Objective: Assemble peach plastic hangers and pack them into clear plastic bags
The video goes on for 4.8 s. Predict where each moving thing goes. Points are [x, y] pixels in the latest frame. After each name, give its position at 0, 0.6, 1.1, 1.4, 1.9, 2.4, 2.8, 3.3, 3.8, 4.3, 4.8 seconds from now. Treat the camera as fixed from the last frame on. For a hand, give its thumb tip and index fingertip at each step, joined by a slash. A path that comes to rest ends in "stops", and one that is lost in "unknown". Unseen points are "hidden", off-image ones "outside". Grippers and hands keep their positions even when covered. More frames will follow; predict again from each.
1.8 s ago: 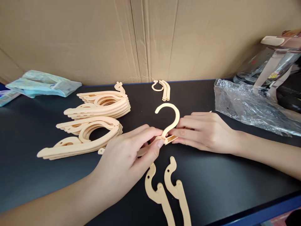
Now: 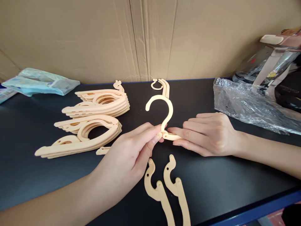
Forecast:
peach hanger hook with attached arm: [165, 124] [167, 127] [164, 128] [172, 132] [178, 132] [176, 132] [179, 128] [179, 128] [174, 136] [177, 139] [179, 146]
peach hanger inner arm: [175, 137] [183, 125] [170, 109] [165, 112] [167, 114] [167, 114] [169, 113] [169, 113] [167, 113] [171, 116] [169, 117]
peach curved hanger end piece: [159, 190] [159, 190] [159, 190] [159, 190] [159, 190] [159, 190] [164, 190] [146, 191] [136, 176] [147, 169] [148, 163]
peach curved hanger end piece: [177, 188] [177, 188] [177, 188] [177, 188] [177, 188] [177, 188] [180, 186] [179, 178] [181, 176] stops
left hand: [156, 135]/[156, 153] [153, 141]/[164, 144] [155, 140]/[168, 137] [160, 146]/[171, 139] [160, 145]/[172, 142] [165, 161]/[154, 176] [166, 174]/[155, 175] [143, 182]/[146, 178] [142, 166]/[149, 162] [148, 160]/[148, 168] [163, 167]/[147, 172]
right hand: [176, 141]/[172, 131] [173, 137]/[173, 126] [172, 140]/[165, 123] [171, 140]/[172, 126] [174, 119]/[177, 119] [189, 130]/[189, 141] [180, 177]/[178, 165] [181, 158]/[199, 157] [177, 143]/[178, 139] [179, 148]/[180, 143] [180, 156]/[179, 150]

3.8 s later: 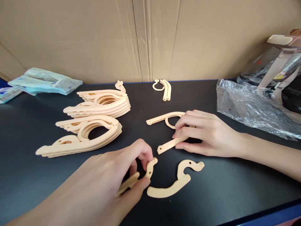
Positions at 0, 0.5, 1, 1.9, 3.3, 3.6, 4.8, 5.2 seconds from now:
peach hanger hook with attached arm: [175, 139] [178, 142] [179, 150] [175, 157] [182, 152] [186, 146] [189, 141] [184, 141]
peach hanger inner arm: [168, 115] [172, 118] [170, 120] [166, 123] [165, 124] [165, 122] [178, 104] [175, 111]
peach curved hanger end piece: [134, 180] [146, 172] [148, 166] [154, 173] [151, 172] [105, 176] [169, 150] [162, 142]
left hand: [141, 169]/[148, 165] [148, 164]/[147, 171] [162, 171]/[146, 176] [165, 172]/[153, 178] [152, 176]/[165, 166] [163, 187]/[170, 171] [156, 162]/[164, 150] [152, 149]/[160, 144]
right hand: [178, 146]/[179, 142] [180, 151]/[181, 147] [180, 160]/[180, 154] [177, 165]/[185, 158] [176, 168]/[182, 161] [177, 158]/[180, 154] [180, 112]/[174, 107] [178, 116]/[174, 116]

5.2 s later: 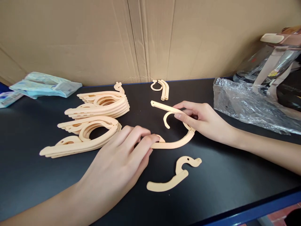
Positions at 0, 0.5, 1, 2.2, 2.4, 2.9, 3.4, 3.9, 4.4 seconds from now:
peach hanger hook with attached arm: [181, 138] [179, 140] [166, 132] [157, 130] [154, 128] [151, 132] [153, 132] [148, 126] [147, 125]
peach hanger inner arm: [172, 110] [170, 123] [171, 118] [167, 148] [166, 144] [168, 147] [173, 156] [160, 153] [164, 153]
peach curved hanger end piece: [160, 139] [159, 140] [159, 115] [163, 131] [164, 128] [164, 124] [167, 121] [162, 117] [161, 115]
peach curved hanger end piece: [178, 175] [178, 175] [178, 175] [178, 175] [178, 175] [178, 175] [178, 175] [178, 175] [205, 176]
left hand: [150, 147]/[158, 142] [157, 161]/[163, 158] [155, 154]/[158, 130] [153, 156]/[166, 153] [149, 153]/[164, 151] [150, 157]/[161, 156] [156, 158]/[159, 152] [155, 153]/[151, 144] [156, 155]/[156, 144]
right hand: [175, 114]/[171, 114] [176, 116]/[171, 112] [175, 126]/[167, 117] [174, 148]/[170, 146] [172, 143]/[171, 140] [173, 137]/[166, 134] [172, 150]/[162, 130] [181, 202]/[167, 164] [208, 164]/[205, 178]

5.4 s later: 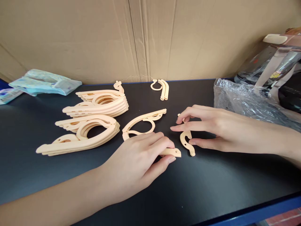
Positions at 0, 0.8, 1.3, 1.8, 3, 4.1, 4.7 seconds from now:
peach hanger hook with attached arm: [139, 127] [137, 125] [137, 126] [138, 124] [136, 122] [139, 122] [140, 124]
peach hanger inner arm: [167, 151] [173, 149] [175, 150] [177, 154] [175, 147] [177, 158] [176, 160]
peach curved hanger end piece: [155, 116] [153, 115] [152, 112] [148, 106] [141, 102] [138, 104] [140, 105]
peach curved hanger end piece: [185, 137] [197, 132] [194, 146] [192, 152] [193, 145] [194, 161] [191, 162]
left hand: [170, 155]/[171, 158] [168, 150]/[170, 153] [173, 151]/[170, 154] [176, 153]/[169, 158] [172, 149]/[171, 151] [177, 159]/[171, 162] [179, 162]/[169, 167]
right hand: [190, 142]/[177, 137] [192, 136]/[196, 133] [181, 144]/[200, 148] [181, 154]/[194, 163] [179, 166]/[195, 156] [176, 168]/[192, 163] [176, 170]/[193, 160]

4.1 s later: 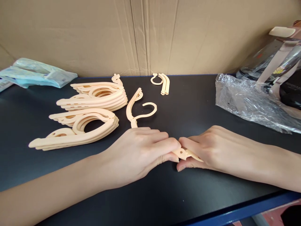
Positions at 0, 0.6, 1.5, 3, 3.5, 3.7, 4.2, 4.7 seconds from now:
peach hanger hook with attached arm: [139, 116] [140, 118] [142, 117] [155, 114] [174, 137] [173, 137] [179, 137] [176, 134]
peach hanger inner arm: [179, 153] [178, 154] [174, 156] [167, 128] [187, 127] [183, 125] [185, 126] [176, 118]
peach curved hanger end piece: [138, 97] [139, 98] [141, 97] [144, 97] [158, 123] [158, 123] [161, 126] [164, 140]
peach curved hanger end piece: [195, 156] [192, 156] [194, 161] hidden [176, 113] [170, 116] [171, 117] [161, 125]
left hand: [178, 154]/[172, 156] [180, 156]/[170, 162] [177, 160]/[171, 159] [149, 110]/[161, 117] [149, 126]/[163, 116] [156, 126]/[163, 116] [155, 132]/[163, 119] [166, 146]/[168, 116]
right hand: [177, 163]/[193, 158] [177, 165]/[194, 155] [178, 179]/[194, 156] [190, 128]/[171, 124] [184, 118]/[175, 116] [182, 120]/[175, 116] [181, 123]/[176, 119] [179, 145]/[172, 135]

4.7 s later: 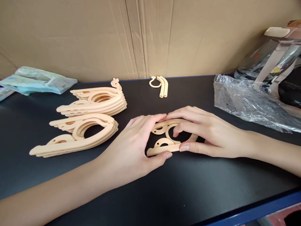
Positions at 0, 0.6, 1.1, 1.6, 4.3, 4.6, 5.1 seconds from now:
peach hanger hook with attached arm: [175, 137] [174, 142] [173, 140] [172, 131] [82, 130] stops
peach hanger inner arm: [175, 121] [180, 122] [179, 118] [177, 116] [83, 114] stops
peach curved hanger end piece: [163, 143] [165, 148] [164, 145] [161, 138] [53, 139] stops
peach curved hanger end piece: [160, 129] [167, 132] [163, 130] [159, 124] [59, 124] stops
left hand: [165, 149]/[167, 119] [167, 152]/[179, 126] [165, 149]/[174, 123] [162, 141]/[164, 115] unknown
right hand: [178, 149]/[171, 138] [175, 148]/[175, 149] [175, 151]/[173, 141] [180, 145]/[171, 115] [179, 146]/[169, 130] [178, 140]/[169, 129] [173, 122]/[170, 107]

